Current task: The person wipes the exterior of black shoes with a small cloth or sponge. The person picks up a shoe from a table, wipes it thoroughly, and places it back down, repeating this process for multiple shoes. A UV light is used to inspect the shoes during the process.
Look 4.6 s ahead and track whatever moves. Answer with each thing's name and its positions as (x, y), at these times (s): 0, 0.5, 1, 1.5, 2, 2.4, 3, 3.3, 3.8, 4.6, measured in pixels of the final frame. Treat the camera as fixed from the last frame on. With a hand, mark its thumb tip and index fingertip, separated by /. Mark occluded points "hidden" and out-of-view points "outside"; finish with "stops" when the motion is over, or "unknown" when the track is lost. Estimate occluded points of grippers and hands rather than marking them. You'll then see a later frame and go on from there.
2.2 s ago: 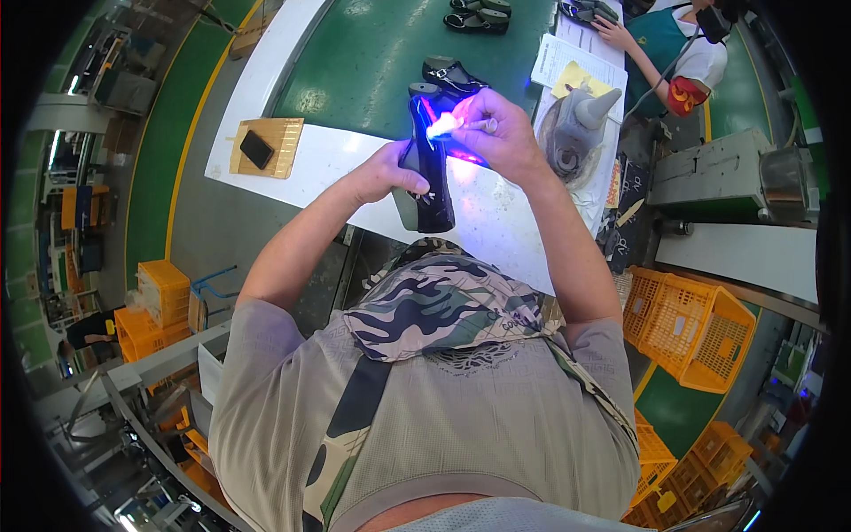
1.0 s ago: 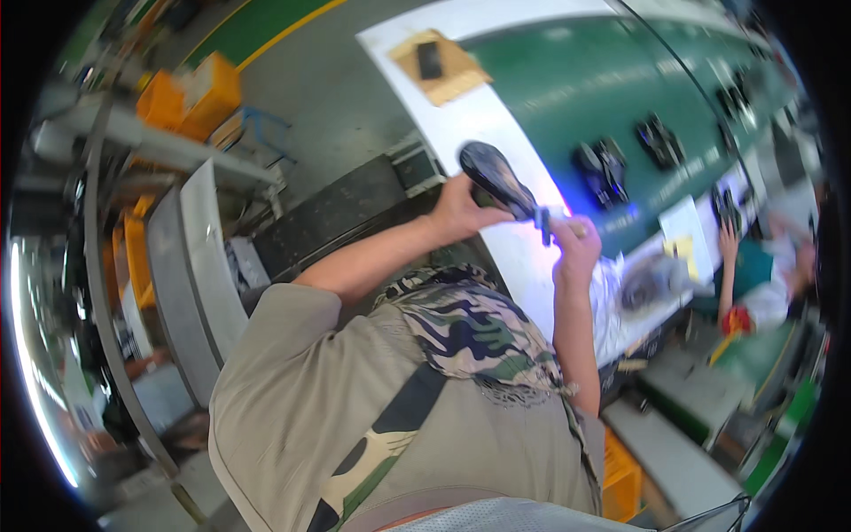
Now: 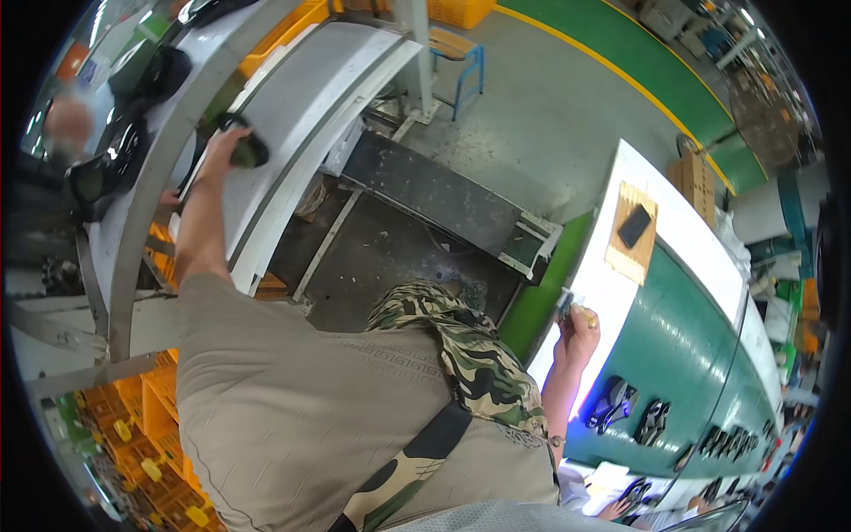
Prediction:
small cloth-wrapped brush: (569, 306) (565, 383) (510, 497) (508, 483) (544, 488) (550, 487) (548, 496) (599, 493) (605, 489) (606, 462)
glossy black shoe: (604, 404) (604, 404) (604, 404) (608, 401) (598, 402) (603, 394) (629, 454) (601, 469) (594, 465) (582, 440)
left hand: (248, 129)/(241, 135) (458, 176)/(455, 167) (590, 398)/(603, 402) (604, 393)/(612, 397) (599, 392)/(607, 397) (598, 383)/(609, 380) (606, 459)/(624, 457) (598, 464)/(616, 476) (592, 456)/(612, 469) (565, 441)/(581, 430)
right hand: (575, 306)/(581, 310) (571, 387)/(571, 391) (513, 503)/(509, 503) (508, 488)/(502, 490) (541, 489)/(541, 491) (544, 490)/(546, 489) (548, 496)/(545, 498) (599, 495)/(597, 497) (603, 490)/(603, 493) (601, 464)/(603, 471)

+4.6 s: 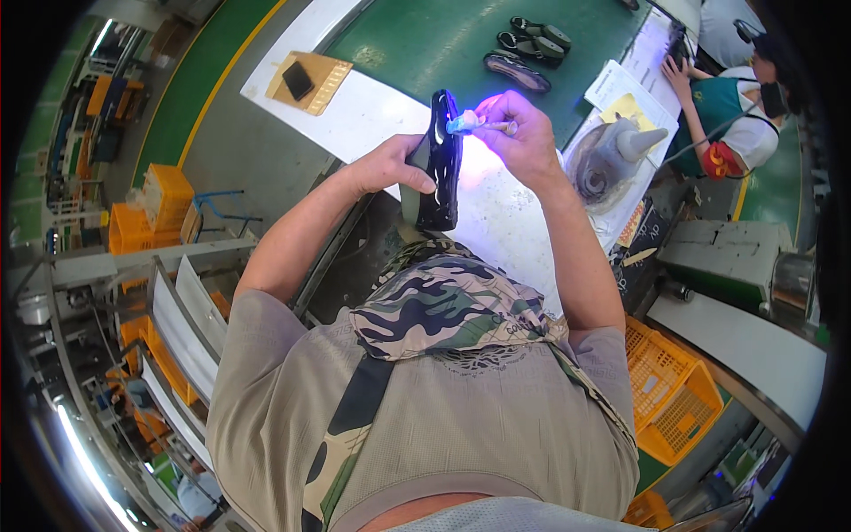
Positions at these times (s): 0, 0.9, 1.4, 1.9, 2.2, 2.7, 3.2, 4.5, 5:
small cloth-wrapped brush: (471, 124) (347, 153) (283, 182) (343, 163) (418, 155) (549, 201) (557, 236) (498, 91) (483, 82)
glossy black shoe: (437, 162) (283, 172) (237, 212) (180, 357) hidden hidden hidden hidden hidden
glossy black shoe: (516, 72) (516, 72) (516, 72) (516, 72) (516, 72) (516, 72) (497, 108) (443, 132) (448, 137)
left hand: (429, 189)/(444, 156) (290, 180)/(292, 160) (266, 216)/(242, 208) (174, 350)/(182, 361) (190, 325)/(177, 331) (478, 107)/(478, 85) (485, 110)/(496, 100) (450, 123)/(458, 84) (431, 171)/(448, 124)
right hand: (475, 131)/(491, 125) (348, 153)/(358, 145) (280, 181)/(286, 171) (342, 157)/(348, 149) (422, 149)/(431, 144) (556, 198)/(564, 201) (565, 238)/(570, 245) (502, 95)/(515, 94) (488, 93)/(502, 87)

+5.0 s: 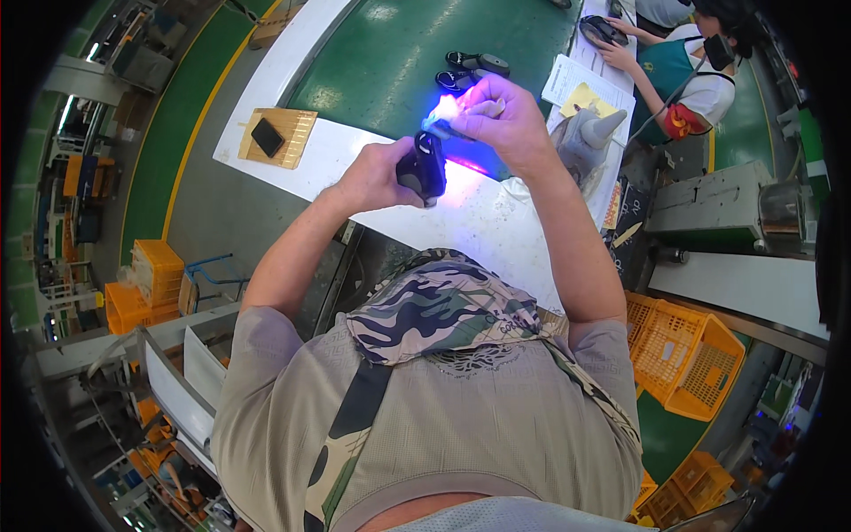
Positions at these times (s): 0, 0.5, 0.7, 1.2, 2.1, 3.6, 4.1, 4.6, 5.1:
small cloth-wrapped brush: (449, 112) (421, 157) (403, 188) (365, 204) (272, 227) (542, 223) (541, 243) (537, 139) (452, 98)
glossy black shoe: (424, 168) (397, 204) (379, 213) (310, 217) (225, 265) hidden hidden hidden hidden
glossy black shoe: (460, 80) (460, 80) (460, 80) (460, 80) (460, 80) (460, 80) (457, 106) (431, 102) (403, 136)
left hand: (417, 204)/(423, 156) (401, 214)/(412, 184) (377, 209)/(393, 193) (307, 211)/(320, 196) (260, 266)/(232, 253) (450, 102)/(449, 127) (464, 116)/(470, 119) (448, 138)/(450, 102) (413, 134)/(413, 105)
right hand: (456, 121)/(467, 112) (428, 164)/(442, 152) (413, 192)/(425, 180) (372, 207)/(382, 193) (269, 224)/(274, 215) (552, 217)/(557, 222) (552, 241)/(557, 246) (537, 140)/(548, 142) (455, 98)/(465, 97)

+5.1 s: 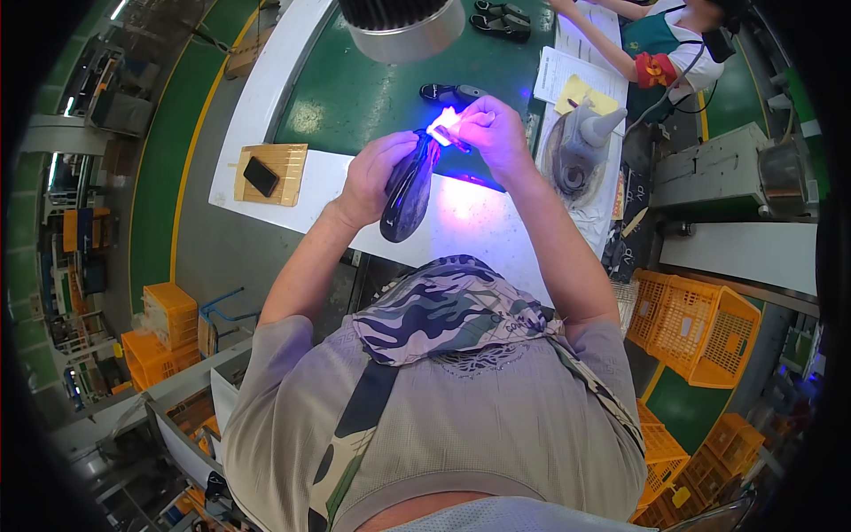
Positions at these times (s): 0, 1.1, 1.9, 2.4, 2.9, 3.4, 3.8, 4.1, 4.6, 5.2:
small cloth-wrapped brush: (449, 126) (458, 125) (467, 187) (470, 196) (419, 204) (390, 221) (381, 230) (419, 224) (554, 214) (576, 181)
glossy black shoe: (408, 186) (427, 170) (409, 180) (391, 221) (310, 291) (131, 413) hidden hidden hidden hidden
glossy black shoe: (451, 94) (451, 94) (451, 94) (451, 94) (451, 94) (451, 94) (451, 94) (451, 94) (451, 94) (450, 126)
left hand: (415, 170)/(411, 142) (420, 204)/(442, 164) (405, 185)/(414, 162) (404, 220)/(392, 193) (359, 270)/(317, 246) (118, 415)/(125, 415) (160, 482)/(162, 480) (132, 381)/(125, 391) (395, 145)/(398, 162) (452, 115)/(450, 131)
right hand: (452, 126)/(463, 123) (465, 131)/(476, 124) (470, 188)/(481, 179) (473, 195)/(482, 187) (419, 206)/(425, 191) (390, 210)/(396, 206) (384, 221)/(391, 213) (428, 213)/(437, 211) (559, 210)/(565, 207) (580, 186)/(580, 184)

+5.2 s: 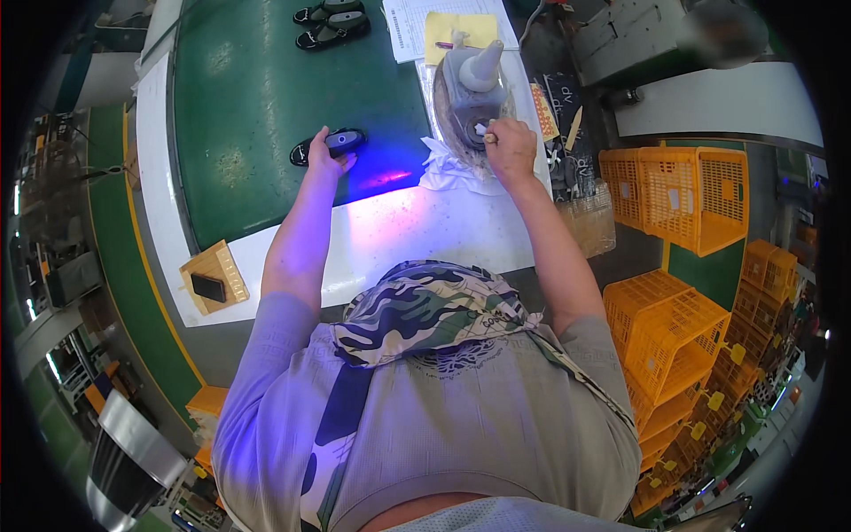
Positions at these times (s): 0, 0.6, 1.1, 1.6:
small cloth-wrapped brush: (484, 132) (476, 134) (495, 133) (345, 175)
glossy black shoe: (328, 146) (311, 168) (317, 213) (315, 291)
left hand: (328, 127)/(337, 140) (301, 170)/(316, 154) (354, 217)/(321, 185) (327, 251)/(302, 247)
right hand: (491, 135)/(490, 133) (486, 136)/(485, 133) (499, 130)/(504, 128) (354, 180)/(364, 161)

